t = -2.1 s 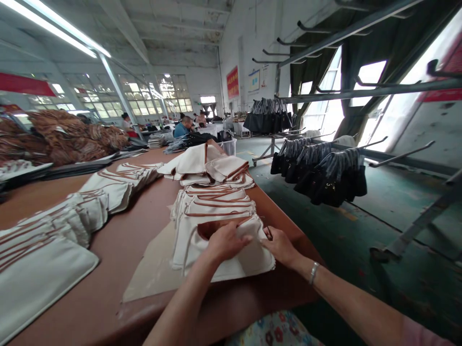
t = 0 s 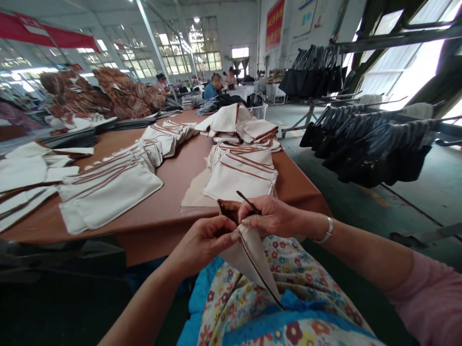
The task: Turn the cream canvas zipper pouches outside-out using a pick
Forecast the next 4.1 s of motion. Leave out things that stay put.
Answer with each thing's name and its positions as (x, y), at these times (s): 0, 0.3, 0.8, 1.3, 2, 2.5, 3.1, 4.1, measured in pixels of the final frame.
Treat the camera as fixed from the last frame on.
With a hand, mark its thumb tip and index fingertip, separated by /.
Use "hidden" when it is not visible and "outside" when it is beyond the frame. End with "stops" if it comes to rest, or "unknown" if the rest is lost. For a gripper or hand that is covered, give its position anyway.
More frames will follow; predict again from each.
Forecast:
cream canvas zipper pouch: (249, 255) (248, 264) (251, 260) (257, 263) (270, 265) (273, 262) (260, 259) (257, 266)
red-handled metal pick: (255, 209) (253, 211) (255, 217) (265, 215) (306, 268) (309, 214) (267, 212) (279, 221)
left hand: (241, 235)/(238, 239) (239, 238)/(235, 243) (243, 236)/(240, 241) (252, 241)/(245, 244) (268, 242)/(266, 243) (277, 245)/(272, 252) (250, 228)/(255, 235) (255, 234)/(247, 249)
right hand: (245, 224)/(246, 227) (242, 227)/(244, 229) (244, 236)/(249, 236) (253, 224)/(254, 223) (280, 250)/(291, 280) (286, 199)/(289, 212) (256, 229)/(259, 227) (263, 233)/(258, 228)

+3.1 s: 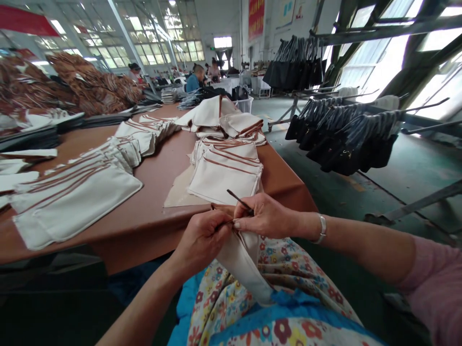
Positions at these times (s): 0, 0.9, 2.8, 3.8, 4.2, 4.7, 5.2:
cream canvas zipper pouch: (242, 258) (239, 265) (228, 274) (242, 268) (241, 258) (240, 261) (243, 264)
red-handled metal pick: (248, 209) (259, 217) (238, 197) (251, 200) (276, 252) (270, 261) (272, 263)
left hand: (230, 226)/(236, 234) (236, 232)/(229, 249) (228, 254)/(227, 237) (244, 242)/(242, 251) (234, 234)/(236, 239) (235, 237)/(240, 233) (239, 243)/(245, 242)
right hand: (237, 227)/(240, 225) (243, 231)/(239, 225) (224, 216)/(212, 207) (245, 206)/(245, 210) (256, 239)/(264, 272) (251, 244)/(257, 281) (251, 245)/(256, 278)

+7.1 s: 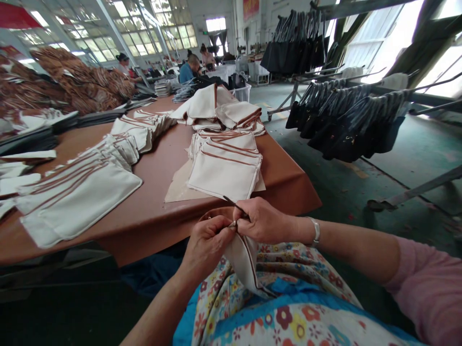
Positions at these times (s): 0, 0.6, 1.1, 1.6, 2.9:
red-handled metal pick: (244, 213) (252, 211) (250, 229) (254, 207) (252, 210)
left hand: (236, 228)/(237, 237) (239, 230)/(234, 240) (238, 233)/(236, 239) (237, 229)/(238, 237) (237, 230)/(231, 245)
right hand: (242, 223)/(240, 225) (240, 219)/(240, 217) (245, 231)/(258, 228) (240, 236)/(235, 218) (238, 228)/(246, 230)

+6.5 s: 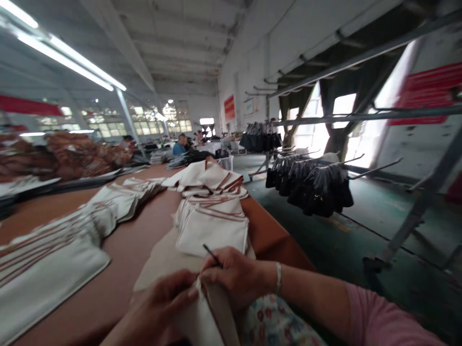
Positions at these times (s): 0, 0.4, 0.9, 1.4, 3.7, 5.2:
cream canvas zipper pouch: (213, 317) outside outside outside outside outside
red-handled metal pick: (218, 262) (227, 270) (232, 269) (238, 275) (238, 247) (235, 273)
left hand: (202, 284)/(203, 292) (212, 304)/(215, 308) (220, 301)/(218, 311) (221, 302)/(217, 314) outside/(169, 345) (218, 308)/(217, 331)
right hand: (201, 284)/(202, 286) (212, 292)/(217, 299) (217, 287)/(224, 294) (225, 297)/(224, 301) (225, 275)/(224, 272) (223, 302)/(222, 304)

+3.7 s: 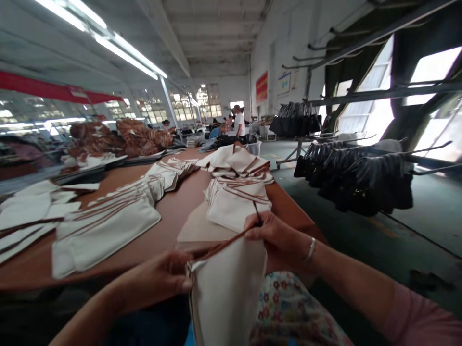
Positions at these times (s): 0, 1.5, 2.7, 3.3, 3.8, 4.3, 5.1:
cream canvas zipper pouch: (227, 288) (246, 313) (253, 316) (238, 263) (236, 152) (239, 160) (239, 160)
cream canvas zipper pouch: (235, 210) (235, 210) (235, 210) (235, 210) (235, 210) (238, 213) (229, 276)
red-handled metal pick: (259, 220) (255, 241) (263, 251) (247, 230) (255, 164) (253, 187) (246, 219)
left hand: (201, 281)/(203, 272) (239, 261)/(237, 276) (248, 268)/(239, 282) unknown
right hand: (246, 239)/(245, 238) (244, 259)/(242, 260) (249, 266)/(250, 271) (235, 252)/(234, 253) (246, 161)/(245, 166) (250, 194)/(248, 193) (236, 227)/(227, 232)

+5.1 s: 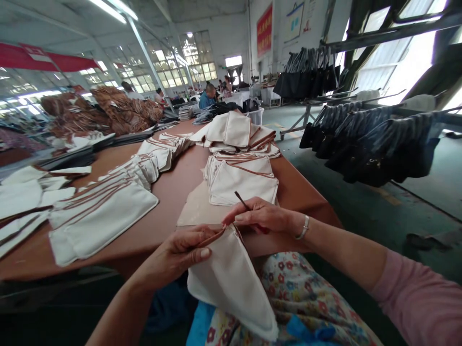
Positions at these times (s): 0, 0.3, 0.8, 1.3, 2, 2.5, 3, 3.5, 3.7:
cream canvas zipper pouch: (231, 281) (225, 321) (234, 319) (241, 332) (251, 334) (254, 341) (257, 345) (265, 345) (260, 334)
red-handled metal pick: (250, 210) (250, 242) (246, 233) (252, 244) (253, 248) (268, 257) (276, 252) (269, 256) (274, 247)
left hand: (214, 257)/(223, 255) (203, 278)/(213, 276) (227, 268)/(224, 265) (230, 278)/(230, 279) (237, 273)/(235, 281) (240, 276)/(233, 286) (248, 284)/(245, 291) (245, 280)/(232, 294) (225, 268)/(234, 293)
right hand: (237, 223)/(226, 227) (238, 270)/(231, 257) (229, 270)/(232, 263) (237, 271)/(237, 269) (235, 283)/(242, 273) (245, 276)/(242, 277) (255, 265)/(245, 264) (249, 283)/(259, 282) (256, 277)/(264, 276)

